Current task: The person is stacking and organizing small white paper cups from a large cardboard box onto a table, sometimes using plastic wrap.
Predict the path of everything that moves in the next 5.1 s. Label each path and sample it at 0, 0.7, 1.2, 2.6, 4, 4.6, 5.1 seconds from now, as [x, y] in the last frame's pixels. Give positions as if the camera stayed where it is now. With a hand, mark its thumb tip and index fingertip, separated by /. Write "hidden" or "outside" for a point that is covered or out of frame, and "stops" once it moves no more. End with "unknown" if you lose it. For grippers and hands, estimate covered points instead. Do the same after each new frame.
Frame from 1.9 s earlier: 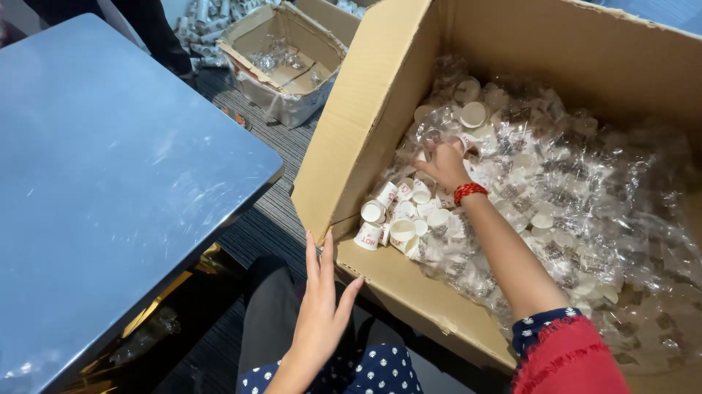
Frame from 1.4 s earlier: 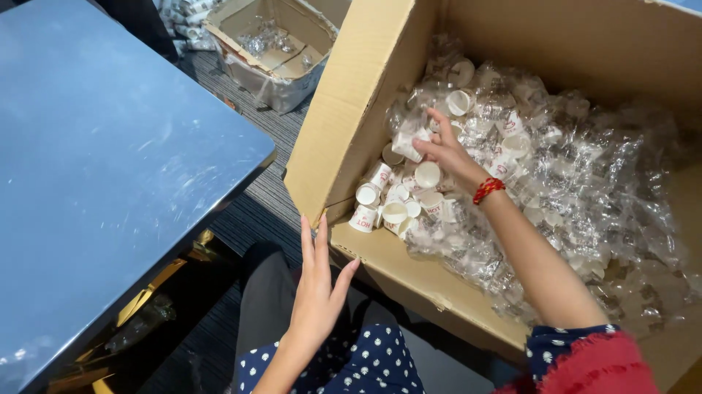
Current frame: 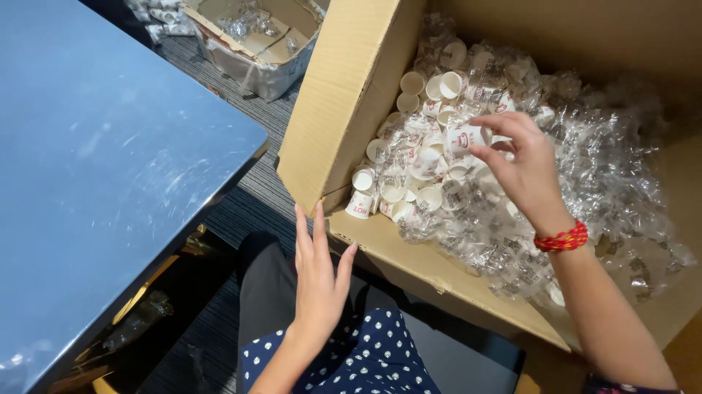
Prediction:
stack of white paper cups: hidden hidden hidden [383, 197] [415, 201] [423, 204] [410, 196]
crumpled clear plastic wrap: [559, 186] [559, 186] [559, 186] [559, 186] [604, 180] [608, 191] [602, 175]
left hand: [356, 245]/[319, 203] [391, 265]/[395, 240] [370, 271]/[374, 250] [383, 255]/[388, 233] [419, 220]/[410, 189] [420, 221]/[410, 190] [411, 214]/[396, 187]
right hand: [472, 150]/[471, 124] [435, 185]/[426, 159] [463, 156]/[459, 145] [469, 163]/[465, 141] [464, 237]/[452, 196] [557, 265]/[540, 243] [421, 204]/[424, 197]

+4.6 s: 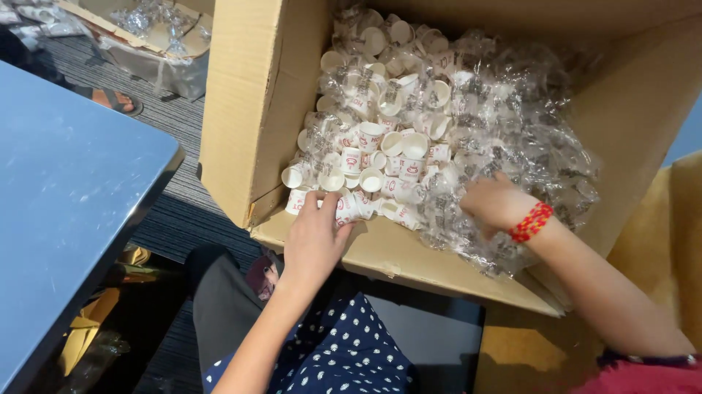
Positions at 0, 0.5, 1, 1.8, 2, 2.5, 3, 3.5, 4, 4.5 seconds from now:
stack of white paper cups: [351, 207] [336, 202] [334, 202] [335, 205] [331, 205] [332, 197] [344, 197] [324, 195] [332, 186] [335, 182]
crumpled clear plastic wrap: [516, 159] [497, 154] stops
white paper cup with red print: hidden hidden hidden hidden [371, 166] [356, 188] [363, 192] hidden hidden hidden
white paper cup with red print: hidden hidden hidden hidden hidden hidden hidden [392, 175] [395, 163] [413, 147]
left hand: [353, 225]/[335, 195] [342, 219]/[321, 196] [341, 218]/[321, 194] [340, 223]/[336, 187] [342, 222]/[333, 188] [332, 197]/[332, 176] [329, 203]/[335, 177] [310, 189]/[322, 178] [313, 186]/[323, 168] [315, 186]/[327, 169]
right hand: [491, 233]/[473, 214] [354, 204]/[356, 195] [356, 207]/[352, 197] [376, 200]/[368, 176] [390, 194]/[374, 171] [373, 196]/[365, 174] [363, 201]/[352, 180] [388, 195]/[381, 167] [394, 181]/[393, 153] [410, 158]/[404, 132]

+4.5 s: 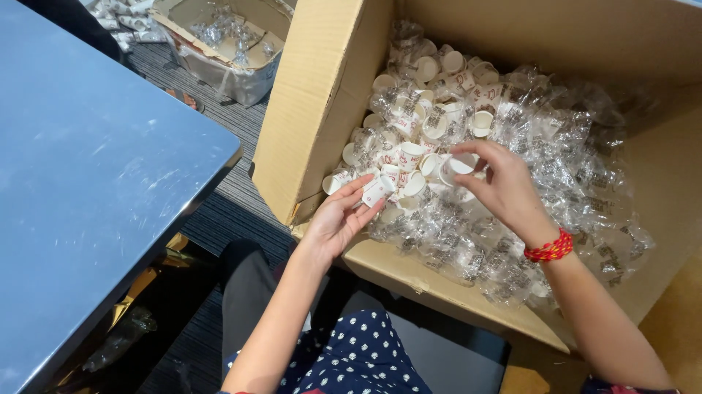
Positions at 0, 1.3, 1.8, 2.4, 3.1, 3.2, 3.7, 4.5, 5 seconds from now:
stack of white paper cups: [377, 190] [379, 189] [381, 187] [387, 195] [383, 192] [385, 193] [389, 199] stops
white paper cup with red print: [457, 169] [385, 185] hidden hidden hidden hidden hidden hidden hidden
white paper cup with red print: hidden hidden [409, 161] [407, 192] hidden hidden hidden hidden hidden
left hand: [358, 191]/[371, 177] [362, 188]/[368, 174] [369, 191]/[374, 175] [379, 197]/[384, 173] [376, 196]/[383, 179] [378, 198]/[384, 180] [384, 205]/[385, 181] [389, 212]/[389, 192] [370, 199]/[382, 190]
right hand: [453, 178]/[452, 153] [396, 173]/[388, 161] [410, 178]/[413, 156] [415, 204]/[412, 178] [421, 205]/[426, 189] [418, 209]/[423, 195] [406, 214]/[398, 184] [413, 196]/[414, 167] [433, 188]/[437, 157]

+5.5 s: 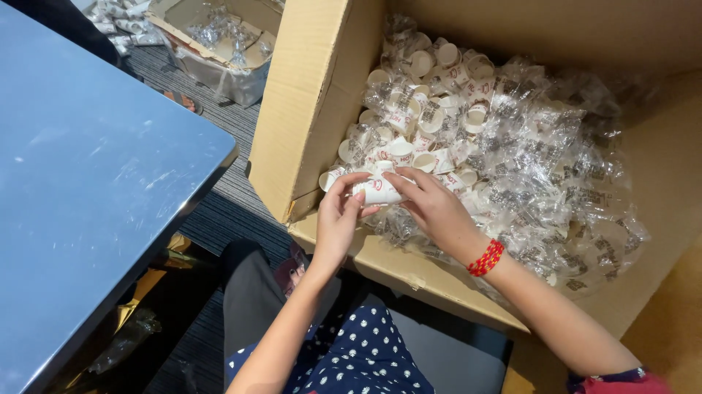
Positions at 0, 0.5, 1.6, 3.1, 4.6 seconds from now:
stack of white paper cups: [375, 193] [375, 200] [389, 241] [376, 195] [388, 203]
crumpled clear plastic wrap: [548, 175] [548, 175] [532, 183] [541, 183] [539, 157]
left hand: [363, 193]/[369, 177] [391, 222]/[380, 180] [407, 252]/[380, 230] [395, 203]/[379, 177] [397, 218]/[388, 185]
right hand: [403, 205]/[386, 173] [392, 213]/[387, 186] [424, 218]/[419, 192] [428, 240]/[414, 194] [440, 179]/[455, 140]

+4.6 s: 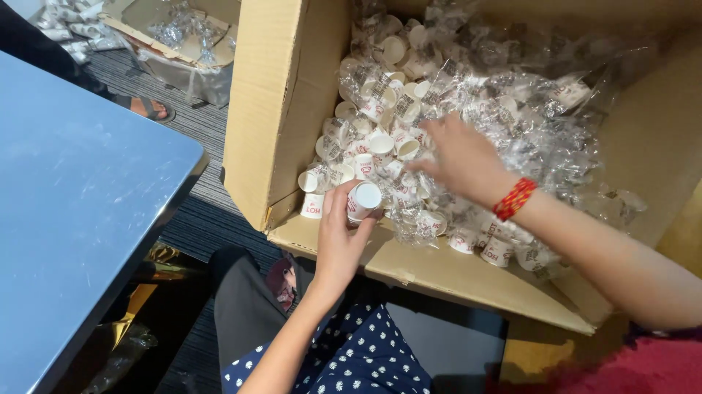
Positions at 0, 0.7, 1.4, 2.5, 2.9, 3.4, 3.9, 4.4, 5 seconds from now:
stack of white paper cups: [363, 202] [363, 201] [352, 193] [366, 201] [360, 190] [364, 190] [366, 191] [360, 194] [352, 196]
crumpled clear plastic wrap: [516, 137] [516, 119] [510, 110] stops
white paper cup with red print: [381, 146] [381, 146] [373, 140] [364, 199] hidden hidden hidden hidden hidden
white paper cup with red print: hidden hidden hidden hidden hidden [383, 156] [401, 153] [377, 179] hidden
left hand: [374, 216]/[360, 183] [372, 214]/[359, 180] [359, 208]/[342, 179] [384, 215]/[349, 174] [370, 205]/[352, 174] [372, 205]/[351, 179] [372, 206]/[350, 179] [378, 209]/[344, 173] [368, 208]/[345, 182]
right hand: [418, 167]/[429, 124] [577, 58]/[576, 53] [401, 146]/[384, 128] [375, 185]/[359, 188] [366, 178]/[353, 163] [384, 171]/[384, 150] [405, 168]/[406, 132] [383, 191]/[375, 161] [352, 160]/[350, 147]

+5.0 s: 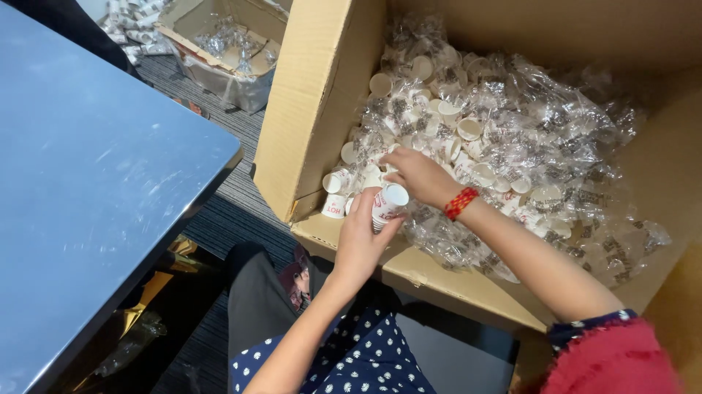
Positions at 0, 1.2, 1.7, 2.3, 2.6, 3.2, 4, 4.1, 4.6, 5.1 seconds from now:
stack of white paper cups: [388, 206] [387, 200] [386, 199] [396, 202] [395, 202] [399, 205] [407, 214] [408, 214] [409, 215] [415, 228]
white paper cup with red print: [389, 167] [391, 190] hidden hidden hidden hidden hidden hidden hidden hidden
white paper cup with red print: hidden hidden hidden [429, 185] [430, 184] [455, 182] [437, 195] [437, 195] [420, 208] [424, 222]
left hand: [402, 218]/[384, 192] [404, 212]/[379, 187] [400, 210]/[378, 187] [406, 214]/[384, 186] [407, 215]/[386, 188] [410, 217]/[388, 188] [421, 229]/[422, 216] [421, 228]/[423, 213] [427, 236]/[403, 183] [425, 250]/[407, 212]
right hand: [388, 174]/[386, 162] [399, 166]/[384, 154] [381, 198]/[374, 169] [430, 201]/[428, 174] [430, 197]/[439, 167] [449, 196]/[448, 164] [444, 207]/[437, 184] [445, 205]/[438, 183] [432, 206]/[423, 186] [343, 195]/[340, 169]

